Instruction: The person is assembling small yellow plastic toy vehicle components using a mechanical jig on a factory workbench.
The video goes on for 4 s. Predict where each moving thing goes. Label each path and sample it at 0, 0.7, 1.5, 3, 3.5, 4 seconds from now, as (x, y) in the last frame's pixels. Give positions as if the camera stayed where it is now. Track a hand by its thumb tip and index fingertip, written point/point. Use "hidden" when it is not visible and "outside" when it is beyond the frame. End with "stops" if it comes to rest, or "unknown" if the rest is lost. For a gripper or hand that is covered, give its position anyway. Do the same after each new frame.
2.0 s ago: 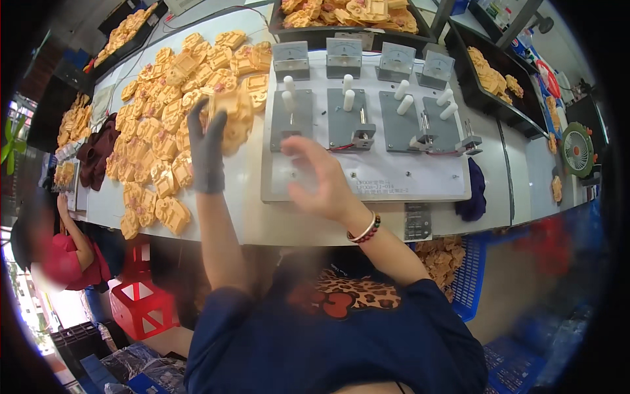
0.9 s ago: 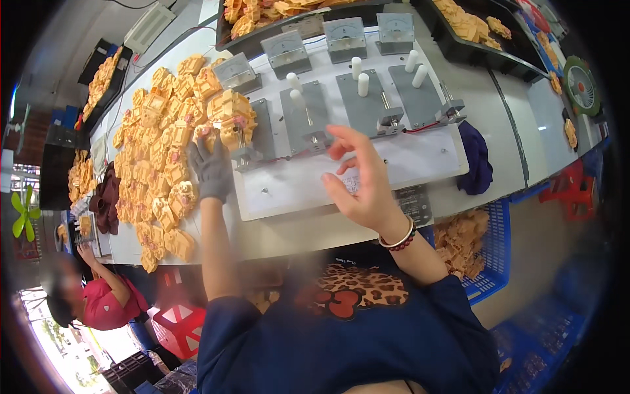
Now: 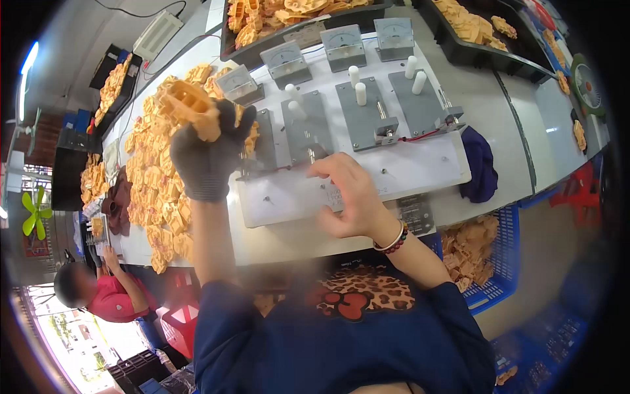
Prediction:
yellow plastic toy gearbox: (193, 108) (289, 114) stops
yellow plastic toy gearbox: hidden hidden hidden (221, 183) (355, 27) (348, 46)
left hand: (174, 129)/(195, 94) (260, 103)/(302, 96) (137, 245)/(125, 248) (175, 181)/(211, 127) (374, 60)/(366, 14) (359, 63)/(361, 34)
right hand: (327, 206)/(316, 175) (320, 206)/(309, 171) (326, 206)/(325, 153) (391, 167)/(394, 133) (385, 179)/(386, 155) (388, 182)/(387, 158)

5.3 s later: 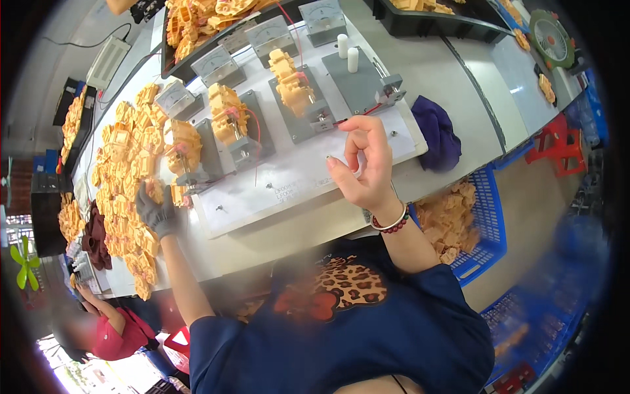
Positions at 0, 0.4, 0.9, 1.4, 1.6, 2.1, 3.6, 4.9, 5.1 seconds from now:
yellow plastic toy gearbox: (153, 190) (126, 200) (149, 189) (210, 101) (331, 31) (354, 56) stops
left hand: (167, 188)/(142, 182) (130, 200)/(124, 200) (120, 203)/(145, 143) (209, 113)/(203, 75) (326, 44)/(360, 11) (331, 51)/(378, 19) (224, 205)/(219, 198) (225, 204)/(221, 199) (218, 211)/(216, 207)
right hand: (331, 161)/(343, 126) (367, 152)/(389, 118) (386, 121)/(397, 93) (388, 132)/(396, 111) (387, 132)/(396, 111) (382, 122)/(406, 105) (275, 183)/(278, 173) (410, 135)/(423, 128) (433, 122)/(446, 102)

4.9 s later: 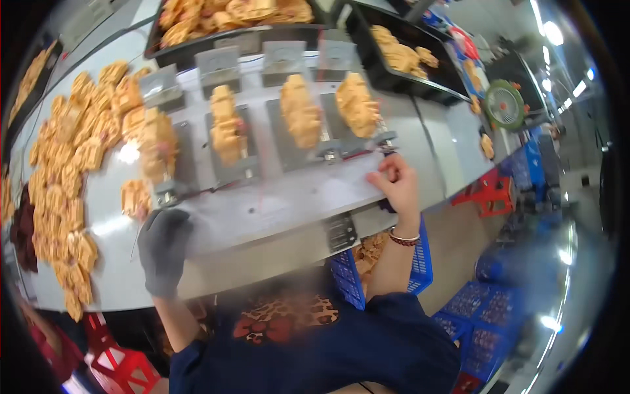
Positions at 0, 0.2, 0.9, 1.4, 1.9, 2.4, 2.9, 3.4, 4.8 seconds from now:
dark purple cloth: (388, 204) (388, 204) (246, 218) hidden hidden hidden (126, 258) (134, 266) (131, 265)
left hand: (183, 227)/(180, 221) (173, 233)/(171, 229) (144, 259)/(129, 216) (242, 258)/(260, 236) (224, 230)/(248, 234) (155, 236)/(173, 247) (129, 263)/(143, 279) (125, 269)/(142, 287) (131, 263)/(144, 270)
right hand: (369, 179)/(381, 173) (391, 169)/(404, 154) (264, 267)/(263, 225) (233, 286)/(227, 263) (254, 257)/(253, 246) (299, 241)/(296, 235) (385, 208)/(379, 202) (389, 199)/(381, 201) (391, 199)/(384, 203)

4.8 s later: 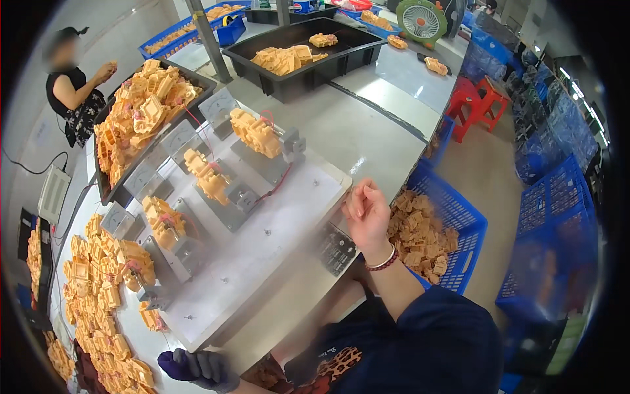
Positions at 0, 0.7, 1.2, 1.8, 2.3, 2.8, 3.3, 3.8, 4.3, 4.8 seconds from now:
dark purple cloth: (176, 363) (179, 366) (179, 365) (174, 363) (180, 365) (179, 364) (177, 362) (220, 344) (284, 311) (362, 163)
left hand: (174, 362)/(183, 363) (175, 365)/(181, 362) (176, 365)/(183, 363) (183, 366)/(180, 357) (181, 365)/(186, 367) (180, 365)/(183, 363) (180, 362)/(192, 369) (189, 365)/(207, 356) (230, 339)/(262, 308) (195, 353)/(227, 374)
right hand: (366, 185)/(361, 194) (370, 184)/(364, 193) (372, 182)/(366, 192) (373, 184)/(367, 191) (374, 181)/(368, 189) (371, 181)/(365, 187) (367, 185)/(362, 192) (339, 235)/(328, 221) (299, 297)/(285, 285) (381, 162)/(385, 139)

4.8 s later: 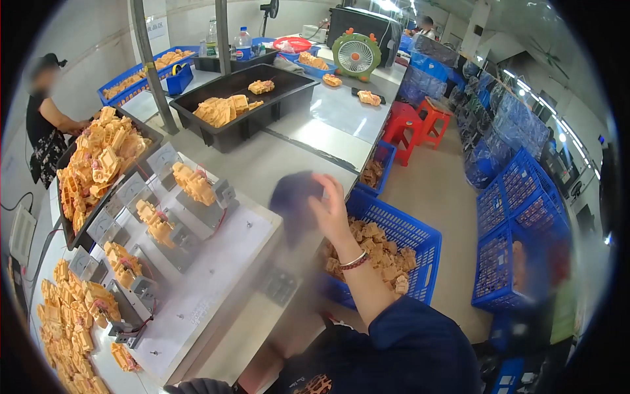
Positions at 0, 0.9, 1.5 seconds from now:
left hand: (167, 388)/outside (156, 340)/(155, 346) (155, 351)/(154, 355)
right hand: (313, 198)/(315, 177) (215, 268)/(211, 261) (218, 264)/(217, 259)

